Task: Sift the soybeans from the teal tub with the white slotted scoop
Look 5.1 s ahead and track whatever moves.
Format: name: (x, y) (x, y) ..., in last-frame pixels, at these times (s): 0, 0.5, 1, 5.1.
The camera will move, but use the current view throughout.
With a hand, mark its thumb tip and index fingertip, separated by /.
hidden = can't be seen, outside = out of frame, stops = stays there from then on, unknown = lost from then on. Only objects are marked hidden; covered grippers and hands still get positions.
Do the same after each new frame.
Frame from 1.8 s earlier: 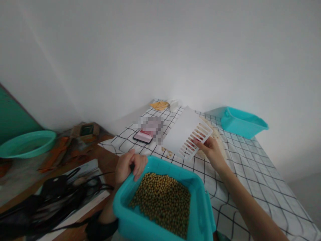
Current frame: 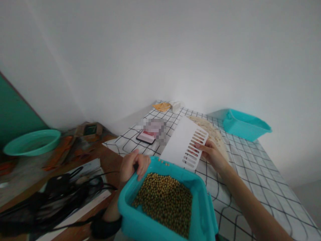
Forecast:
white slotted scoop: (185, 143) (194, 135) (190, 138) (185, 142)
right hand: (194, 145)/(191, 142) (200, 140)/(199, 138) (197, 142)/(195, 140) (194, 145)/(192, 143)

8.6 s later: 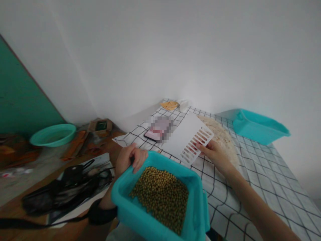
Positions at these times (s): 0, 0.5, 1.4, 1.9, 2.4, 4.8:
white slotted scoop: (189, 139) (183, 142) (207, 138) (213, 134) (197, 129) (236, 128)
teal tub of soybeans: (160, 195) (157, 194) (167, 199) (175, 197) (173, 196) (193, 195)
left hand: (137, 142)/(136, 161) (136, 138)/(135, 156) (144, 142)/(137, 167) (153, 145)/(146, 171) (151, 147)/(146, 173) (164, 151)/(160, 178)
right hand: (196, 144)/(193, 144) (191, 145)/(188, 143) (213, 144)/(211, 144) (217, 141)/(215, 140) (200, 136)/(200, 137) (244, 132)/(242, 134)

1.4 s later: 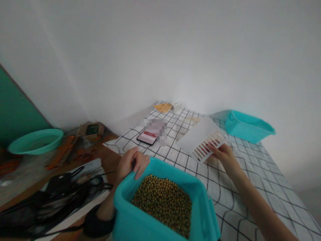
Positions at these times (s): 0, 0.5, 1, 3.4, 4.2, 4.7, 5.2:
white slotted scoop: (202, 139) (207, 136) (192, 131) (228, 129) (223, 126) (237, 128) (229, 128)
teal tub of soybeans: (165, 203) (172, 200) (171, 200) (190, 196) (189, 198) stops
left hand: (140, 146)/(133, 173) (149, 149)/(143, 176) (147, 151)/(142, 178) (161, 155)/(157, 182) (157, 156)/(157, 182) (158, 157)/(156, 182) (159, 159)/(156, 183)
right hand: (207, 145)/(206, 145) (211, 142)/(209, 141) (195, 138)/(195, 139) (236, 132)/(234, 134) (232, 131)/(229, 131) (244, 132)/(241, 134) (235, 132)/(233, 133)

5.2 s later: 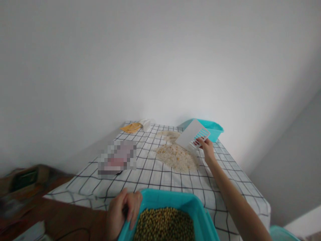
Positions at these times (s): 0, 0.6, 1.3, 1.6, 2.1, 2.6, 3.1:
white slotted scoop: (193, 135) (184, 140) (180, 144) (179, 146) (180, 146) (181, 148) (180, 151)
teal tub of soybeans: (167, 220) (168, 223) (167, 224) stops
right hand: (198, 138)/(198, 139) (191, 141)/(190, 139) (188, 144)/(186, 143) (187, 146)/(184, 144) (187, 146)/(184, 141) (188, 151)/(186, 139) (186, 151)/(185, 146)

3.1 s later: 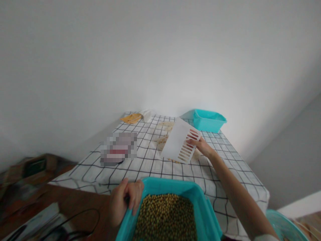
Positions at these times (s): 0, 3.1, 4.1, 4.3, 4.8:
white slotted scoop: (181, 141) (187, 138) (198, 129) (198, 130) (187, 133)
teal tub of soybeans: (168, 212) (167, 219) (167, 213) (167, 207) (166, 206)
right hand: (187, 142)/(186, 136) (194, 129)/(194, 132) (204, 127)/(205, 128) (205, 130)/(205, 130) (195, 132)/(194, 131)

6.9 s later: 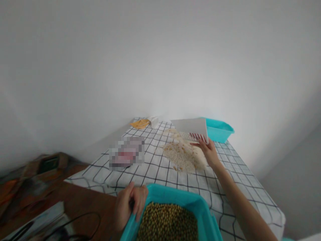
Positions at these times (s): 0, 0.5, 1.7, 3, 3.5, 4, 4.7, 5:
white slotted scoop: (191, 129) (183, 141) (188, 137) (196, 132) (196, 133) (196, 132) (192, 137) (184, 146)
teal tub of soybeans: (171, 217) (169, 216) (169, 210) (170, 216) (170, 216) (170, 218) (170, 222) (170, 224)
right hand: (198, 139)/(195, 135) (190, 147)/(185, 143) (198, 139)/(197, 139) (204, 136)/(202, 136) (205, 135)/(203, 137) (204, 136)/(204, 137) (201, 141)/(202, 140) (192, 148)/(191, 145)

